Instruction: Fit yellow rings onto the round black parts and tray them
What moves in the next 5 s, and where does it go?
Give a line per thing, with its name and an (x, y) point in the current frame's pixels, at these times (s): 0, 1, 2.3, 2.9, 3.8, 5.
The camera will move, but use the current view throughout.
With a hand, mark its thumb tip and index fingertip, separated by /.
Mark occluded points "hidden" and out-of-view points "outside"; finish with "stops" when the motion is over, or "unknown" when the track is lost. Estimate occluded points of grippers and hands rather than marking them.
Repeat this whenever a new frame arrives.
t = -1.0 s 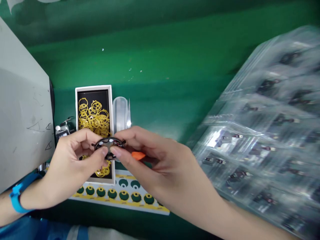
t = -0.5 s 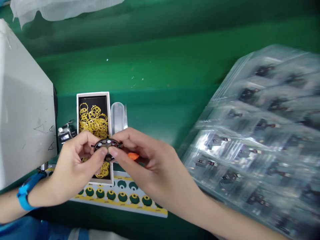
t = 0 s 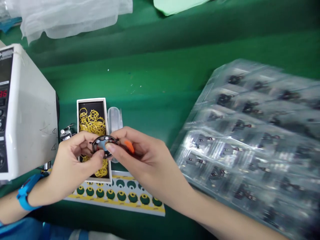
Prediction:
orange plastic pry stick: (129, 146) (127, 171) hidden hidden (149, 235) hidden
round black part: (105, 146) (100, 166) (90, 197) (96, 210) (98, 195) (80, 232)
left hand: (104, 152)/(103, 148) (106, 173)/(95, 174) (107, 200)/(84, 173) (95, 200)/(112, 193) (106, 193)/(101, 172) (96, 231)/(83, 224)
right hand: (108, 146)/(107, 151) (103, 169)/(111, 177) (122, 204)/(112, 211) unknown

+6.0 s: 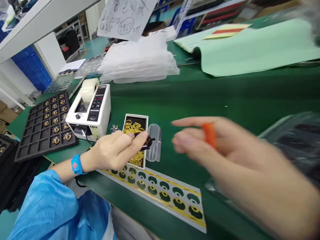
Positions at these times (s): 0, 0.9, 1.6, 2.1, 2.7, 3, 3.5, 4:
orange plastic pry stick: (213, 129) (300, 113) (254, 104) (246, 106) (252, 106) (246, 110) (254, 109) (229, 111)
round black part: (145, 141) (206, 104) (174, 117) (171, 127) (171, 127) (169, 127) (169, 131) (156, 133)
left hand: (133, 145)/(147, 137) (76, 132)/(83, 139) (143, 113)/(129, 128) (176, 119)/(164, 135) (171, 121)/(164, 134) (170, 120)/(158, 133) (181, 121)/(207, 116) (182, 135)/(199, 125)

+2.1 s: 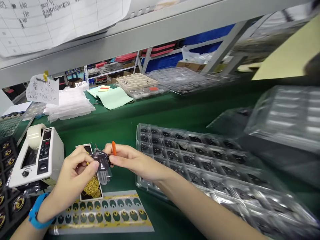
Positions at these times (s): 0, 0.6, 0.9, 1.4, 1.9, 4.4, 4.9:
orange plastic pry stick: (114, 149) (115, 149) (115, 151) (117, 149) (110, 153) (130, 146) (140, 159)
round black part: (101, 159) (101, 159) (100, 160) (101, 164) (95, 169) (120, 127) (120, 127)
round black part: hidden hidden hidden hidden hidden (1, 180) (85, 142)
left hand: (96, 160)/(95, 174) (95, 161)/(96, 172) (95, 160)/(92, 173) (99, 160)/(106, 156) (105, 168)/(108, 159) outside (84, 142)/(81, 134)
right hand: (108, 156)/(111, 162) (107, 157)/(110, 162) (107, 158)/(109, 164) (108, 159)/(109, 163) (103, 165)/(104, 168) (120, 147)/(113, 161) (110, 152)/(103, 158)

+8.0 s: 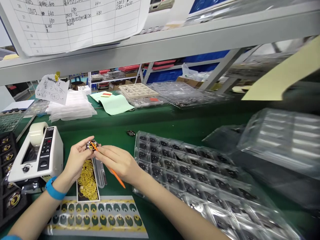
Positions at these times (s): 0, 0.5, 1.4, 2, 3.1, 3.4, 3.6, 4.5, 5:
orange plastic pry stick: (110, 167) (149, 148) (111, 161) (95, 159) (150, 150) (144, 127) (134, 133) (115, 144) (113, 146)
round black part: (92, 145) (92, 151) (99, 153) (80, 136) (91, 146) (94, 151) (94, 149) (98, 149) (98, 150)
small round grey disc: hidden hidden hidden hidden hidden (134, 131) (110, 135) (99, 149) (98, 150)
left hand: (96, 150)/(95, 136) (101, 152)/(99, 148) (102, 161)/(106, 143) (83, 138)/(81, 129) (94, 148)/(93, 137) (96, 154)/(98, 140) (95, 152)/(95, 136) (99, 155)/(101, 138) (99, 154)/(101, 141)
right hand: (101, 155)/(94, 156) (127, 138)/(117, 145) (107, 149)/(103, 152) (94, 163)/(100, 166) (152, 150)/(154, 147) (135, 130)/(135, 136) (114, 133)/(112, 143) (103, 147)/(106, 154) (102, 147)/(105, 155)

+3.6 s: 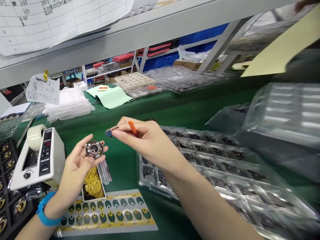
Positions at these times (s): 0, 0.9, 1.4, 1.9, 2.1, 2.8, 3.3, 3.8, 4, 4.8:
orange plastic pry stick: (133, 128) (115, 141) (113, 144) (110, 148) (109, 147) (106, 143) (118, 157) (111, 165) (115, 172) (116, 172)
round black part: (94, 149) (98, 149) (98, 150) (95, 151) (95, 151) (94, 151) (87, 146) (87, 149) (90, 152) (93, 156)
small round grey disc: (109, 133) (98, 149) (98, 150) (97, 151) (96, 151) (95, 151) hidden hidden hidden hidden
left hand: (94, 153)/(93, 136) (100, 155)/(99, 138) (100, 154)/(100, 140) (99, 152)/(98, 143) (98, 152)/(98, 144) (95, 151)/(95, 144) (89, 147)/(85, 148) (91, 148)/(87, 147) (96, 151)/(86, 151) (97, 158)/(94, 152)
right hand: (112, 131)/(112, 141) (102, 146)/(106, 153) (102, 147)/(105, 154) (101, 149)/(103, 156) (100, 148)/(102, 155) (98, 147)/(100, 150) (101, 143)/(99, 141) (97, 149)/(95, 150) (98, 150)/(95, 153) (100, 157)/(96, 156)

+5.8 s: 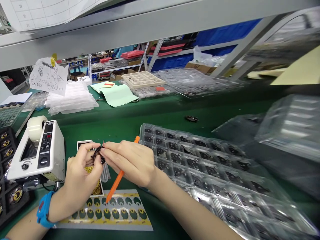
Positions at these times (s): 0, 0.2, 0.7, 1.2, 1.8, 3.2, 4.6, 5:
orange plastic pry stick: (122, 173) (121, 173) (119, 172) (124, 180) (133, 164) (126, 150) hidden (118, 145)
round black part: (98, 154) (97, 154) (97, 152) (99, 156) (90, 154) (92, 146) hidden (95, 156)
left hand: (100, 157)/(101, 148) (99, 157)/(100, 148) (98, 155)/(100, 148) (99, 159)/(103, 152) (99, 152)/(94, 151) (97, 144)/(93, 147) (37, 189)/(35, 199) (71, 167)/(67, 183)
right hand: (106, 155)/(100, 155) (104, 154)/(100, 152) (104, 152)/(101, 151) (107, 157)/(103, 155) (107, 147)/(106, 152) (101, 146)/(108, 156) unknown

